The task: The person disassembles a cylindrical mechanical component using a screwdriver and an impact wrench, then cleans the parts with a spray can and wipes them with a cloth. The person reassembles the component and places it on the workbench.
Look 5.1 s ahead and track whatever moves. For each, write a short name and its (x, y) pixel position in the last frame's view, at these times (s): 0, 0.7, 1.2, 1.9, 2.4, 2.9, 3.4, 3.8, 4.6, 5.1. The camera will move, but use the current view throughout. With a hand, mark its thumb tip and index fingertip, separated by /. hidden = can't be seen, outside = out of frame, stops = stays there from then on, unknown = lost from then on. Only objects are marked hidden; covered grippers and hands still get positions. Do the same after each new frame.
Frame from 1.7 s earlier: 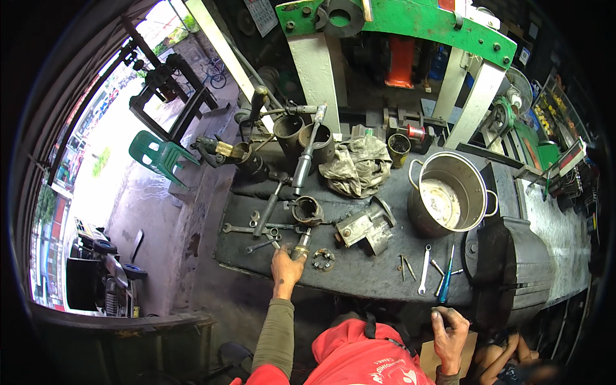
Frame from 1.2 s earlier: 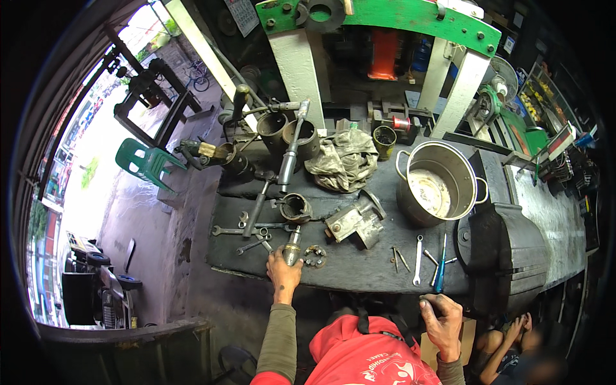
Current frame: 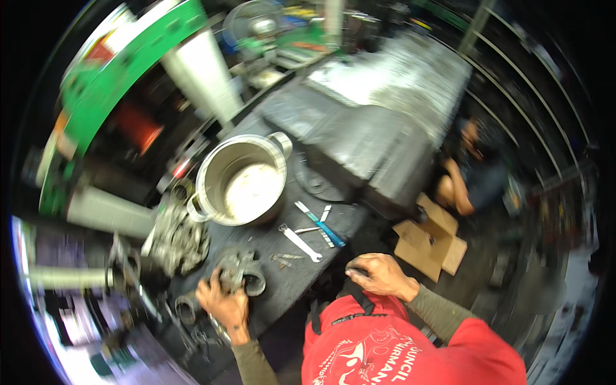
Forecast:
cast metal starter motor housing: (241, 272) hidden hidden hidden hidden hidden (237, 272) (239, 286) (245, 311) (250, 307)
short steel pipe sleeve: hidden hidden hidden (319, 207) (317, 202) (377, 206) (402, 284) (343, 300) hidden hidden
right hand: (350, 274)/(351, 270) (386, 259)/(387, 261) (368, 242)/(369, 248) (325, 209)/(326, 209) (326, 206)/(327, 207) (383, 210)/(385, 214) (411, 285)/(419, 291) (362, 298)/(371, 300) (302, 280)/(311, 285) (314, 272)/(324, 270)

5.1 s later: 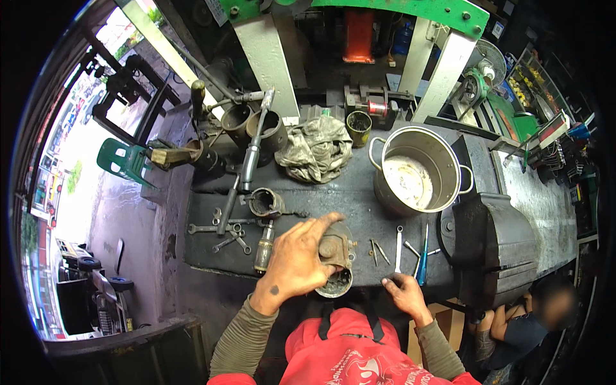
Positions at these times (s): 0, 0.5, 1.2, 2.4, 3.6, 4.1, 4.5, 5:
cast metal starter motor housing: (333, 260) (328, 257) (326, 261) (316, 230) (327, 262) (334, 259) (331, 265) (332, 258)
ball-peen hammer: hidden hidden hidden hidden (370, 287) (373, 272) (330, 261) (359, 218)
left hand: (335, 268)/(337, 218) (336, 269)/(325, 221) (331, 276)/(323, 223) (221, 219)/(217, 220) (337, 277)/(306, 226) (342, 264)/(319, 219) (336, 259)/(317, 216) (342, 265)/(316, 218)
right hand: (385, 281)/(389, 286) (384, 281)/(390, 281) (395, 288)/(400, 289) (379, 309)/(381, 305) (356, 301)/(391, 268) (353, 285)/(394, 253) (321, 279)/(340, 241) (343, 234)/(365, 194)

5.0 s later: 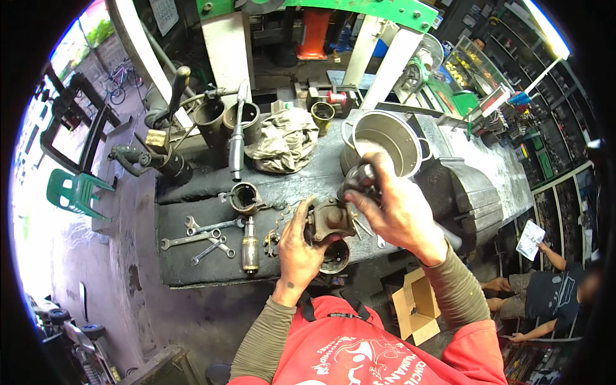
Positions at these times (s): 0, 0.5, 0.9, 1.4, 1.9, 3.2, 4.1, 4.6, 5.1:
ball-peen hammer: (364, 181) (431, 259) (426, 292) (428, 290) hidden hidden (517, 223) (492, 259) (473, 245)
large blue screwdriver with steel cap: hidden hidden hidden hidden hidden (506, 83) (529, 80) (333, 136) (320, 142)
left hand: (342, 238)/(309, 198) (393, 268)/(404, 251) (399, 244)/(402, 239) (399, 229)/(403, 222) (427, 211)/(432, 197) (510, 85)/(504, 76) (545, 80)/(521, 88) (308, 85)/(324, 124) (305, 104)/(320, 134)
right hand: (352, 198)/(366, 159) (432, 256)/(441, 251) (429, 291)/(438, 286) (430, 290)/(438, 279) (474, 272)/(476, 264) (483, 261)/(483, 261) (530, 223)/(522, 220) (511, 260)/(510, 246) (490, 244)/(489, 225)

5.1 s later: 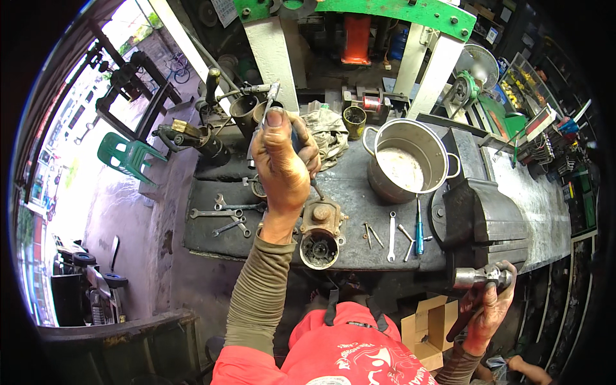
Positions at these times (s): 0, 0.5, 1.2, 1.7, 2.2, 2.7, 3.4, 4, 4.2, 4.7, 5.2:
cast metal starter motor housing: (321, 232) (321, 232) (321, 232) (321, 232) (321, 232) (329, 251) (321, 244) (322, 243) (321, 245) (323, 241) (323, 235)
ball-peen hammer: (479, 281) (461, 221) (371, 78) (427, 223) hidden hidden (411, 229) stops
large blue screwdriver with steel cap: (289, 140) (305, 151) (321, 148) (310, 148) (310, 149) (340, 179) (332, 171) (318, 174) (319, 167) (329, 159) (430, 147)
left hand: (263, 107)/(299, 133) (347, 146)/(329, 163) (355, 149)/(342, 153) (352, 145)/(333, 157) (344, 148)/(329, 150) (345, 215)/(341, 203) (353, 183)/(345, 175) (351, 195)/(342, 173) (342, 184)/(334, 167) (345, 193)/(341, 177) (345, 192)/(343, 181)
right hand: (491, 285)/(500, 262) (460, 233)/(477, 197) (381, 119)/(413, 56) (427, 230)/(429, 209) (414, 167)/(420, 153) (278, 146)/(301, 166) (341, 164)/(357, 146) (320, 185)/(319, 150) (320, 172)/(316, 147) (352, 126)/(329, 139) (421, 136)/(413, 126)

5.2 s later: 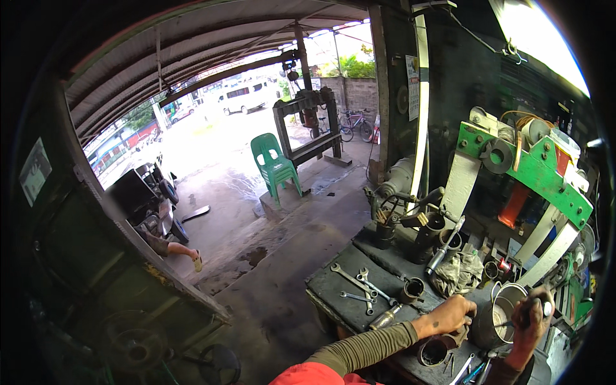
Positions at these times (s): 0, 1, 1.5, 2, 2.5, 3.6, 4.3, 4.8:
cast metal starter motor housing: (441, 344) (440, 344) (437, 349) (437, 349) (439, 347) (446, 346) (484, 338) (484, 338)
large blue screwdriver with steel cap: (535, 311) (473, 356) (468, 360) (469, 364) (468, 364) (466, 366) (473, 370) (479, 374)
left hand: (467, 322)/(470, 314) (464, 319)/(474, 303) (462, 324)/(471, 307) (461, 330)/(476, 309) (464, 324)/(471, 310) (462, 319)/(465, 310) (467, 315)/(475, 304) (488, 364)/(495, 348)
right hand: (535, 303)/(532, 296) (461, 346)/(462, 346) (456, 352)/(458, 353) (456, 356)/(459, 356) (456, 356)/(459, 356) (455, 357)/(458, 362) (464, 360)/(468, 359) (472, 367)/(474, 366)

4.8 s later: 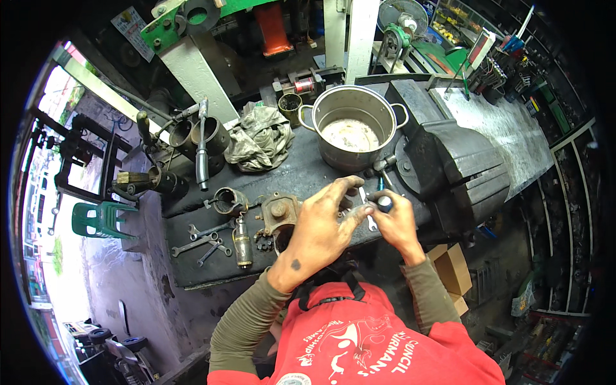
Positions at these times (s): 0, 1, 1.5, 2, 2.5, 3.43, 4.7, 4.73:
cast metal starter motor housing: (282, 219) (273, 238) (274, 238) (267, 199) (274, 236) (274, 261) hidden hidden
large blue screwdriver with steel cap: (384, 203) (325, 201) (279, 203) (277, 240) (277, 188) (268, 213) (287, 185) (292, 184)
left hand: (370, 206)/(359, 181) (322, 233)/(314, 219) (324, 224)/(312, 209) (325, 232)/(314, 218) (314, 228)/(310, 217) (311, 221)/(299, 200) (310, 231)/(306, 217) (311, 229)/(306, 216)
right hand: (366, 205)/(369, 199) (331, 153)/(312, 193) (259, 172)/(267, 187) (251, 260)/(271, 267) (260, 205)/(274, 173) (294, 244)/(274, 212) (320, 141)/(248, 158) (318, 131)/(249, 162)

